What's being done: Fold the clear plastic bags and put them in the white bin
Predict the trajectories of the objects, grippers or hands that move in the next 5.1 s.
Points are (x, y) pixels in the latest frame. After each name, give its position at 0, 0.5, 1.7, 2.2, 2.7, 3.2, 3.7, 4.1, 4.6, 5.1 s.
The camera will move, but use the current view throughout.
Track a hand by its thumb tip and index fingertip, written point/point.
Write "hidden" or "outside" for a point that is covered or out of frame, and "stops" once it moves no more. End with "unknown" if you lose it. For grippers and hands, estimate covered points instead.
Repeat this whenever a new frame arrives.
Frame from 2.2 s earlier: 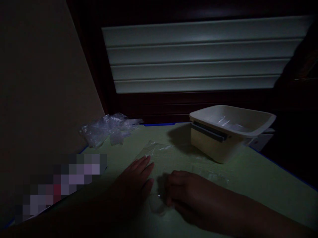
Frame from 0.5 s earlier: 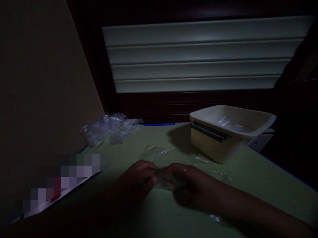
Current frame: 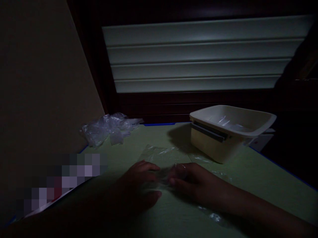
left hand: (155, 192)/(160, 185) (155, 202)/(161, 202) (159, 201)/(154, 205) (152, 196)/(156, 193) (154, 180)/(156, 183) (158, 192)/(161, 196) (157, 190)/(159, 197) (158, 192)/(161, 196) (154, 187)/(154, 192) (157, 189)/(158, 195)
right hand: (169, 181)/(173, 189) (169, 186)/(174, 196) (173, 188)/(163, 179) (174, 181)/(166, 179) (172, 180)/(174, 188) (172, 190)/(167, 193) (172, 189)/(156, 180) (171, 202)/(165, 170) (181, 166)/(179, 169) (173, 188)/(171, 187)

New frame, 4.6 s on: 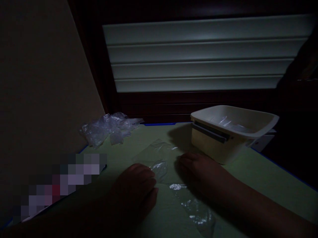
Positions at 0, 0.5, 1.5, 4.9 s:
left hand: (154, 188)/(154, 193) (158, 190)/(158, 196) (158, 191)/(157, 196) (157, 193)/(162, 188)
right hand: (181, 166)/(179, 170) (174, 189)/(172, 188) (172, 197)/(174, 203) (185, 183)/(179, 187)

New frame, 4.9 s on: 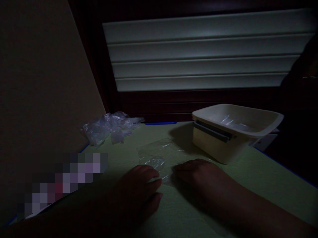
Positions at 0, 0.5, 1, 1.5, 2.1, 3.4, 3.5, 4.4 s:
left hand: (158, 192)/(163, 187) (154, 187)/(161, 179) (160, 196)/(167, 194) (162, 197)/(165, 195) (161, 197)/(163, 198) (156, 190)/(156, 199) (156, 191)/(155, 201) (158, 197)/(165, 196)
right hand: (186, 183)/(180, 186) (190, 172)/(186, 175) (186, 175)/(182, 179) (183, 228)/(180, 215) (176, 206)/(176, 212) (177, 191)/(172, 198) (178, 191)/(172, 195) (177, 182)/(167, 174)

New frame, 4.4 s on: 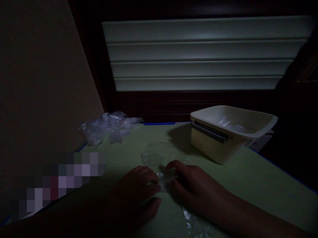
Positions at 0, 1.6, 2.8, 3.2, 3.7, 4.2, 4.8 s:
left hand: (156, 197)/(163, 196) (156, 197)/(160, 201) (157, 199)/(165, 199) (156, 198)/(161, 199) (159, 199)/(162, 201) (158, 198)/(163, 199) (158, 194)/(155, 200)
right hand: (175, 183)/(165, 174) (179, 188)/(177, 193) (181, 181)/(176, 185) (176, 180)/(170, 184) (176, 218)/(172, 205) (172, 196)/(171, 205) (172, 201)/(169, 210)

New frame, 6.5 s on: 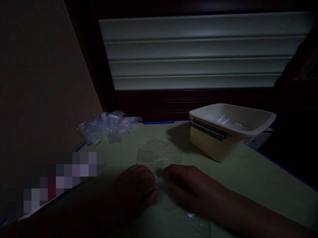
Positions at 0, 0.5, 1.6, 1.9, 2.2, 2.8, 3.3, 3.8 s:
left hand: (155, 189)/(154, 194) (156, 191)/(156, 194) (153, 185)/(156, 188) (156, 193)/(160, 197) (155, 193)/(159, 197) (156, 192)/(159, 198) (154, 189)/(158, 195) (156, 193)/(158, 200)
right hand: (168, 187)/(164, 190) (174, 177)/(167, 171) (173, 195)/(161, 197) (174, 193)/(159, 194) (177, 184)/(164, 179) (176, 191)/(160, 178) (178, 173)/(176, 178) (170, 198)/(166, 191)

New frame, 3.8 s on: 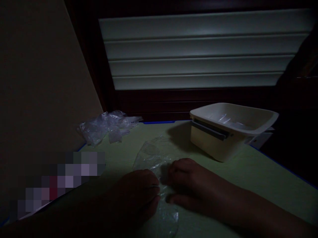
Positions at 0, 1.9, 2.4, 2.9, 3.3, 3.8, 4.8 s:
right hand: (172, 198)/(167, 191) (174, 201)/(166, 195) (173, 192)/(173, 201) (172, 185)/(176, 195) (179, 192)/(173, 196) (179, 193)/(177, 196) (173, 187)/(170, 189)

